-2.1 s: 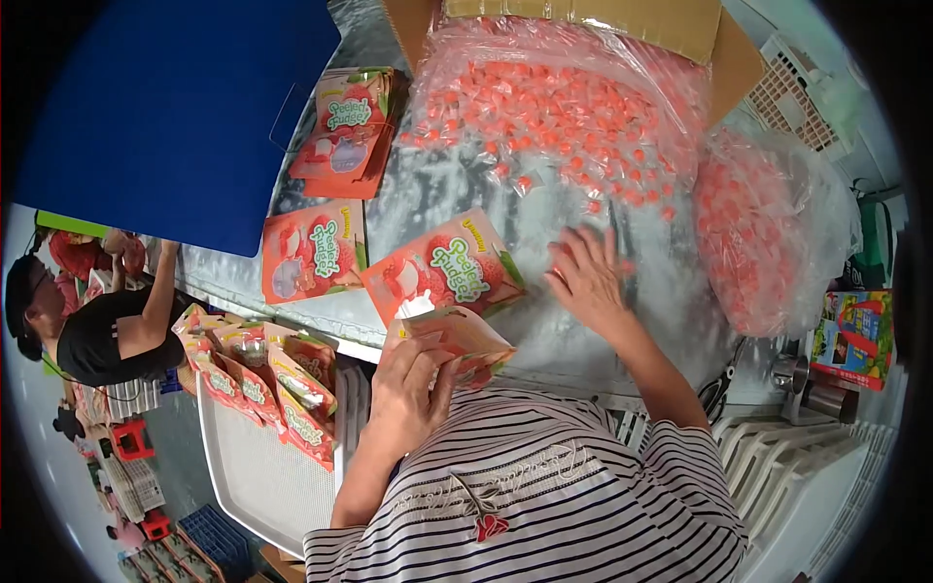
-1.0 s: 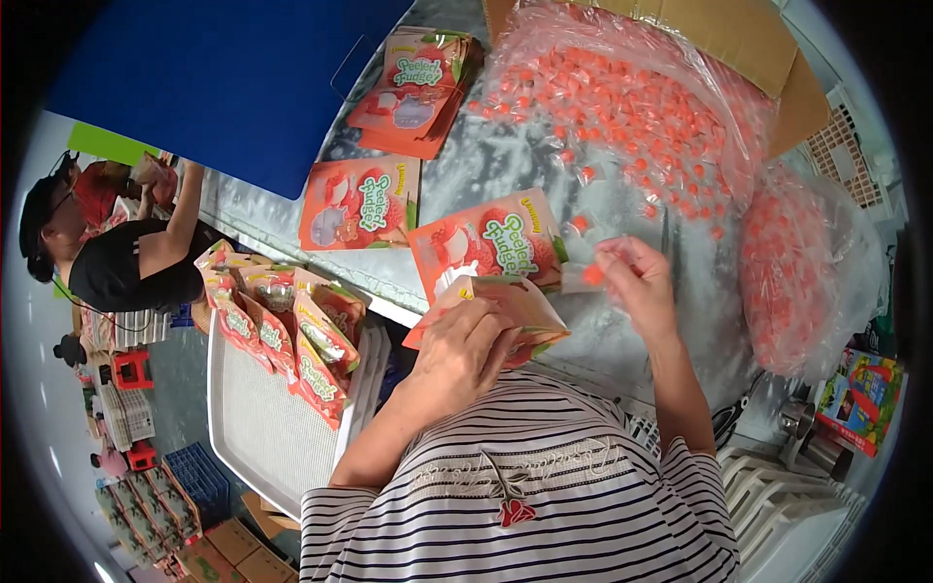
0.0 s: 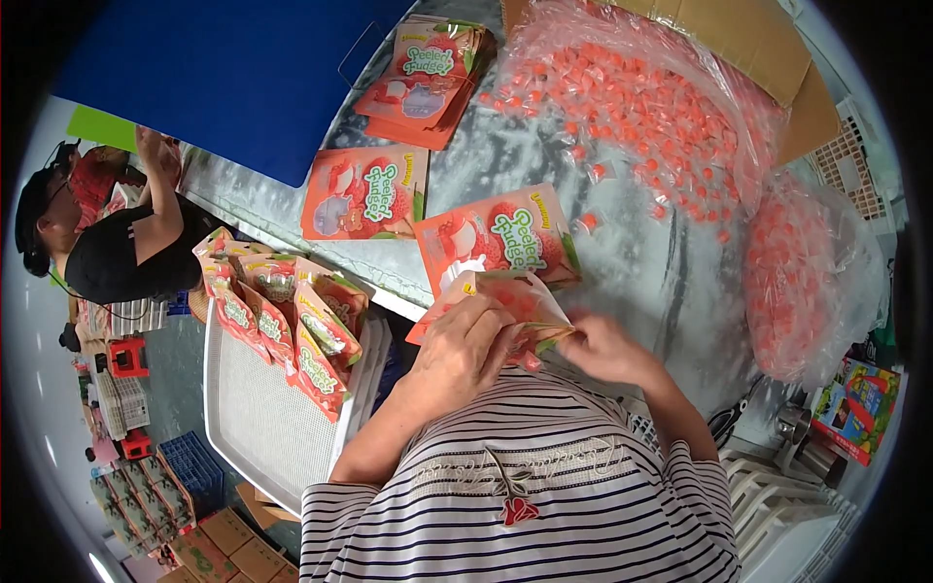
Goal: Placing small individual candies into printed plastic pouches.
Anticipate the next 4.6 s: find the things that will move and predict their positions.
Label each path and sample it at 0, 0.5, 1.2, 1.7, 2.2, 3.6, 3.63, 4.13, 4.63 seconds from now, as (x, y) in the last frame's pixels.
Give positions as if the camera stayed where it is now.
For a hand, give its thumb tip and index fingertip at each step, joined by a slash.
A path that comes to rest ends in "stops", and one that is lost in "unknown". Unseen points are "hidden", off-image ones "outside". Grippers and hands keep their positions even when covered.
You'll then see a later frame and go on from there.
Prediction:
red printed candy pouch: (501, 312) (500, 312) (500, 311) (495, 296) (498, 295) (536, 350) (538, 351) (543, 337) (535, 332)
left hand: (512, 330)/(507, 324) (504, 328)/(505, 319) (516, 327)/(505, 322) (510, 306)/(505, 297) (502, 303)/(500, 296) (537, 349)/(548, 329) (537, 346)/(551, 324) (539, 326)/(557, 294) (534, 303)/(550, 288)
right hand: (561, 335)/(565, 322) (545, 351)/(533, 332) (601, 279)/(601, 278) (495, 363)/(494, 357) (526, 360)/(529, 353) (592, 369)/(575, 338) (592, 369)/(576, 333) (559, 354)/(565, 329) (553, 332)/(547, 303)

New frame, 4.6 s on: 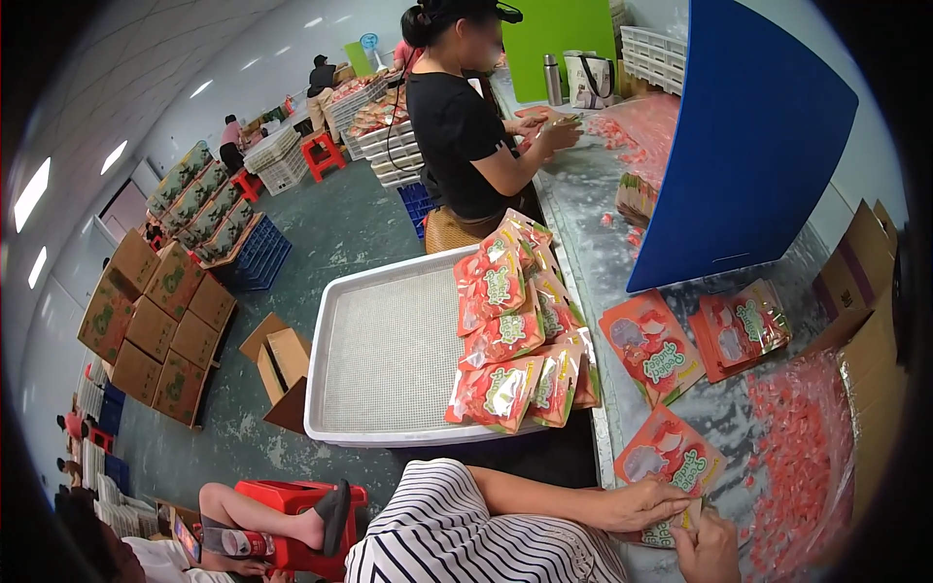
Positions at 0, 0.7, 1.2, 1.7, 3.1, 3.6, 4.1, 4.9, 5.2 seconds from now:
red printed candy pouch: (659, 525) (665, 503) (664, 497) (663, 501) (508, 334) (477, 348) (494, 359) stops
red printed candy pouch: (669, 456) (669, 456) (669, 456) (669, 456) (669, 456) (669, 456) (663, 468) (673, 461) (686, 471)
left hand: (678, 510)/(682, 512) (680, 456)/(686, 471) (667, 459)/(669, 457) (675, 484)/(682, 473) (445, 350)/(443, 334) (461, 360)/(451, 340) (600, 456)/(623, 427) (618, 502)/(640, 482) (637, 504)/(679, 497)
right hand: (677, 532)/(685, 516) (709, 507)/(710, 498) (713, 494)/(704, 496) (690, 503)/(693, 490) (551, 345)/(546, 342) (637, 440)/(643, 431) (678, 492)/(716, 488) (692, 495)/(683, 503) (685, 508)/(680, 520)

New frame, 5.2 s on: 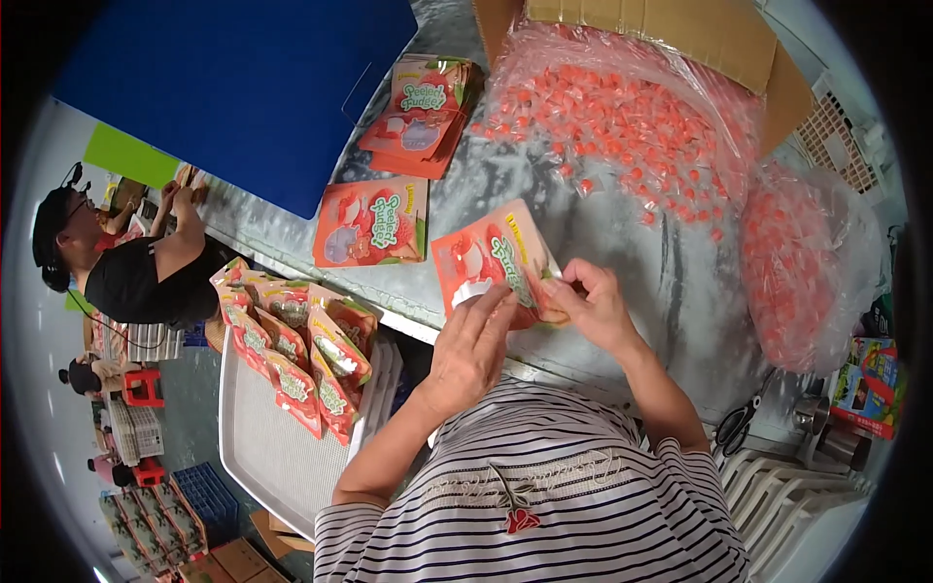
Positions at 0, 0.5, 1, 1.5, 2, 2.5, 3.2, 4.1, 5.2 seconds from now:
red printed candy pouch: (496, 268) (513, 330) (532, 329) (539, 327) (480, 334) (487, 366) (471, 377) (473, 380) (473, 348)
handful of wrapped red candies: hidden hidden hidden hidden hidden (571, 275) (543, 292) (583, 299) (585, 324)
left hand: (501, 338)/(515, 295) (497, 360)/(520, 329) (525, 381)/(528, 369) (525, 373)/(537, 359) (483, 344)/(482, 332) (499, 376)/(510, 367) (489, 380)/(481, 372) (486, 379)/(483, 373) (469, 346)/(463, 335)
right hand: (547, 285)/(559, 296) (535, 335)/(549, 339) (568, 321)/(571, 315) (565, 316)/(560, 313) (656, 207)/(675, 180) (654, 256)/(649, 236) (546, 309)/(563, 258) (640, 261)/(627, 254) (560, 327)/(578, 286)

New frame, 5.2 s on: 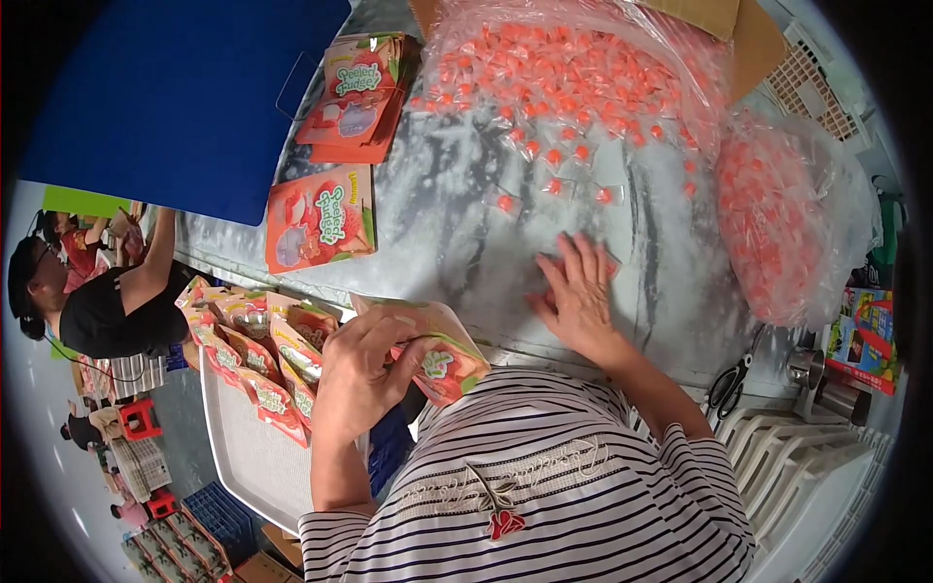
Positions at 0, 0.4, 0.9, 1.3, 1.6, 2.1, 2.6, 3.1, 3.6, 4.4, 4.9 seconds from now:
red printed candy pouch: (426, 350) (459, 340) (500, 317) (474, 309) (467, 310) (473, 324) (501, 344) (429, 331) (433, 345) (437, 351) (455, 352)
handful of wrapped red candies: (554, 296) (552, 286) (546, 263) (523, 266) hidden hidden hidden hidden hidden hidden hidden
handful of wrapped red candies: (555, 182) (555, 182) (555, 182) (555, 182) (555, 182) (555, 182) (555, 182) (555, 182) (513, 198) (543, 233) (541, 238)
left hand: (426, 344)/(417, 333) (461, 327)/(450, 315) (524, 317)/(526, 300) (517, 333)/(520, 318) (513, 330)/(513, 315) (526, 371)/(519, 362) (523, 382)/(511, 376) (423, 334)/(410, 330) (423, 342)/(415, 334) (424, 346)/(419, 338) (450, 348)/(437, 345)
right hand: (529, 302)/(543, 257) (578, 287)/(583, 259) (550, 227)/(533, 227) (527, 279)/(516, 253) (516, 347)/(512, 265) (525, 374)/(519, 331) (530, 395)/(527, 363) (553, 215)/(547, 189) (497, 210)/(511, 171) (569, 235)/(574, 198) (533, 253)/(530, 230)

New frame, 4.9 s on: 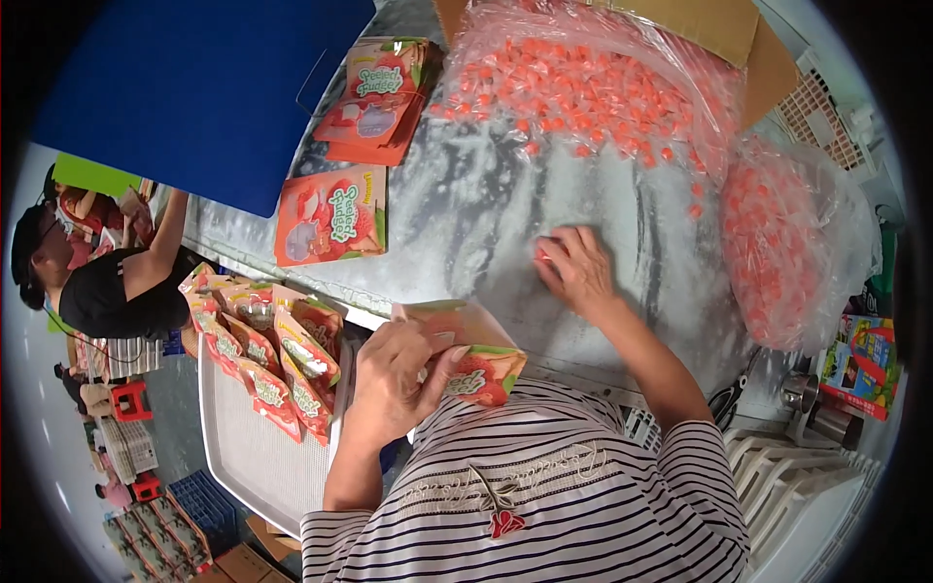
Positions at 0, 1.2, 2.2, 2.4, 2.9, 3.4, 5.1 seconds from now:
red printed candy pouch: (462, 354) (488, 322) (475, 329) (457, 338) (450, 326) (456, 330) (456, 332)
handful of wrapped red candies: (551, 251) (516, 259) hidden hidden hidden hidden hidden
handful of wrapped red candies: hidden hidden hidden hidden (547, 168) (556, 212) (556, 212)
left hand: (457, 350)/(445, 346) (521, 341)/(518, 327) (469, 345)/(460, 336) (448, 348)/(441, 346) (441, 332)/(430, 335) (444, 335)/(435, 337) (452, 341)/(440, 340)
right hand: (542, 265)/(541, 242) (517, 273)/(502, 245) (510, 211)/(505, 182) (516, 160)/(525, 132) (516, 190)/(524, 162) (568, 165)/(573, 142) (565, 239)/(583, 186)

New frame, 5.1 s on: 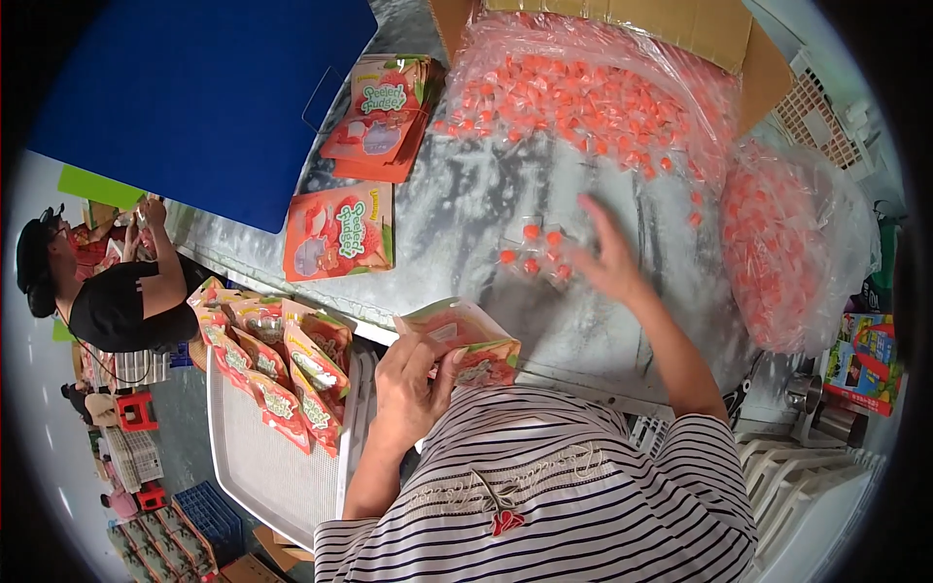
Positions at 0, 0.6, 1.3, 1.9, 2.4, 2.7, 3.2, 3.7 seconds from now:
red printed candy pouch: (462, 345) (465, 348) (472, 347) (447, 357) (480, 359) (473, 360) (463, 353) (455, 315)
handful of wrapped red candies: (536, 252) (517, 257) (459, 292) hidden hidden hidden hidden hidden
left hand: (459, 354)/(447, 353) (462, 355)/(450, 359) (491, 351)/(484, 344) (510, 384)/(505, 376) (538, 392)/(519, 385) (469, 341)/(427, 278) (451, 327)/(475, 330) (395, 310)/(424, 340)
right hand: (566, 253)/(582, 200) (505, 271)/(504, 250) (461, 260)/(453, 261) (511, 412)/(509, 365) (570, 370)/(548, 357) (537, 361)/(525, 352) (522, 342)/(501, 327) (509, 263)/(505, 273)

